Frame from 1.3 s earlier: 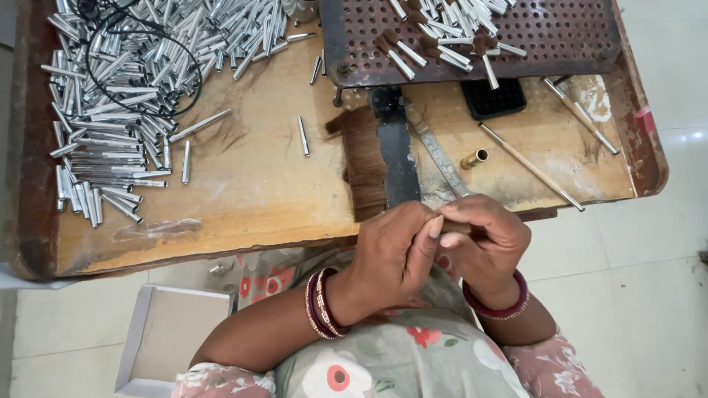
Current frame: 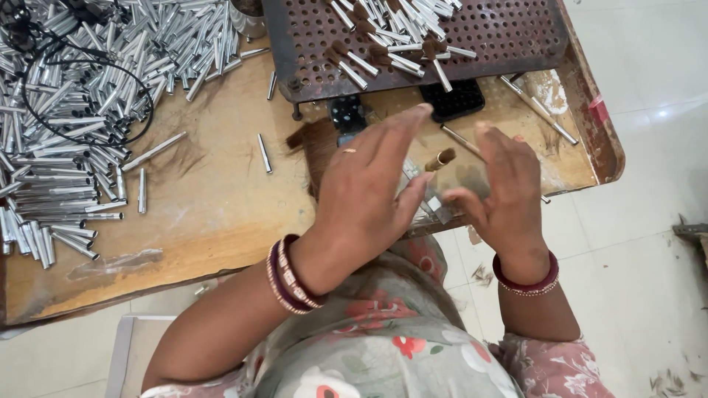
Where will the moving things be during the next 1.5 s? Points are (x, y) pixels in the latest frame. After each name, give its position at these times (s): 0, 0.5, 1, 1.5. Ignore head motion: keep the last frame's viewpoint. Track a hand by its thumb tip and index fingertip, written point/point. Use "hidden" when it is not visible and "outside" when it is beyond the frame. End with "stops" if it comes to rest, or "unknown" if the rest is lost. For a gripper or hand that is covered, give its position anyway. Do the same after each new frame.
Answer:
small brass cylindrical mould: (439, 161) (466, 158) (467, 154) (459, 153)
left hand: (423, 176)/(423, 106) (323, 185)/(312, 186) (324, 190)/(314, 187) (318, 187)/(307, 183)
right hand: (438, 195)/(471, 133) (444, 162)/(460, 149) (437, 162)/(454, 154) (435, 162)/(455, 145)

